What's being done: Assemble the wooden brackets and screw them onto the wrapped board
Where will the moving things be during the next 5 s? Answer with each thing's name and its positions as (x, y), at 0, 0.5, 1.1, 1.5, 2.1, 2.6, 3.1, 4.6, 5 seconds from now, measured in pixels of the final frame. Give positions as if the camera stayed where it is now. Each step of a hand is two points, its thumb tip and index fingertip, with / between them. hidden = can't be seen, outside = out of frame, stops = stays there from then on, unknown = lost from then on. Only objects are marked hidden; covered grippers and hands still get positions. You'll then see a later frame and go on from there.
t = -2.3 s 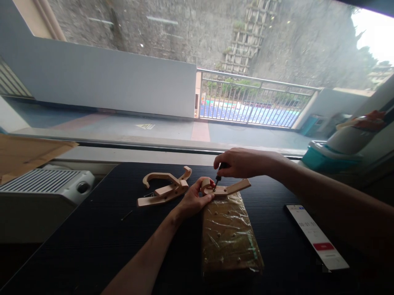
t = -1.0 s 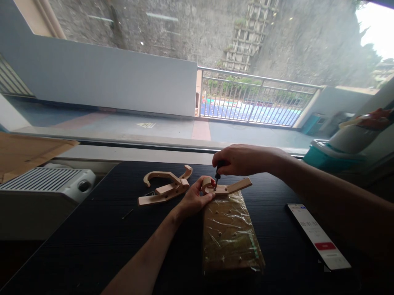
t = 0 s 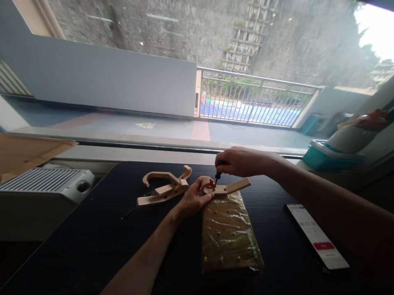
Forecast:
small black screwdriver: (219, 174) (226, 179) (224, 194) (224, 194) (233, 179) (224, 182) (221, 183) (218, 173) (218, 176)
right hand: (219, 170)/(219, 173) (228, 181)/(225, 184) (232, 204)/(223, 196) (234, 207)/(225, 200) (237, 182)/(230, 180) (229, 183)/(222, 187) (227, 182)/(222, 188) (222, 179)/(217, 177) (221, 178)/(220, 180)

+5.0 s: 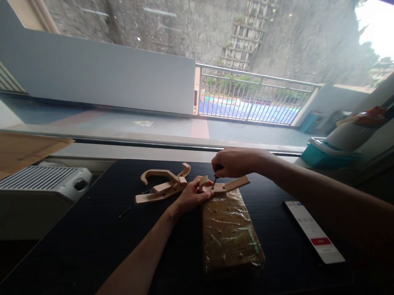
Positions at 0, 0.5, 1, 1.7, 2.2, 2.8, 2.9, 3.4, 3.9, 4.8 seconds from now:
small black screwdriver: (217, 174) (217, 174) (218, 173) (218, 175) (221, 181) (218, 176) (218, 176) (217, 176) (217, 174) (219, 181)
plastic-wrapped brown board: (230, 227) (230, 227) (230, 227) (230, 227) (230, 227) (230, 227) (230, 227) (230, 227) (230, 227) (235, 238)
right hand: (220, 175)/(218, 177) (222, 175)/(217, 178) (223, 175)/(217, 176) (222, 178)/(220, 179) (223, 183)/(231, 189) (221, 180)/(221, 180) (219, 180)/(220, 179) (221, 178)/(219, 180) (221, 173)/(218, 175) (220, 177)/(221, 180)

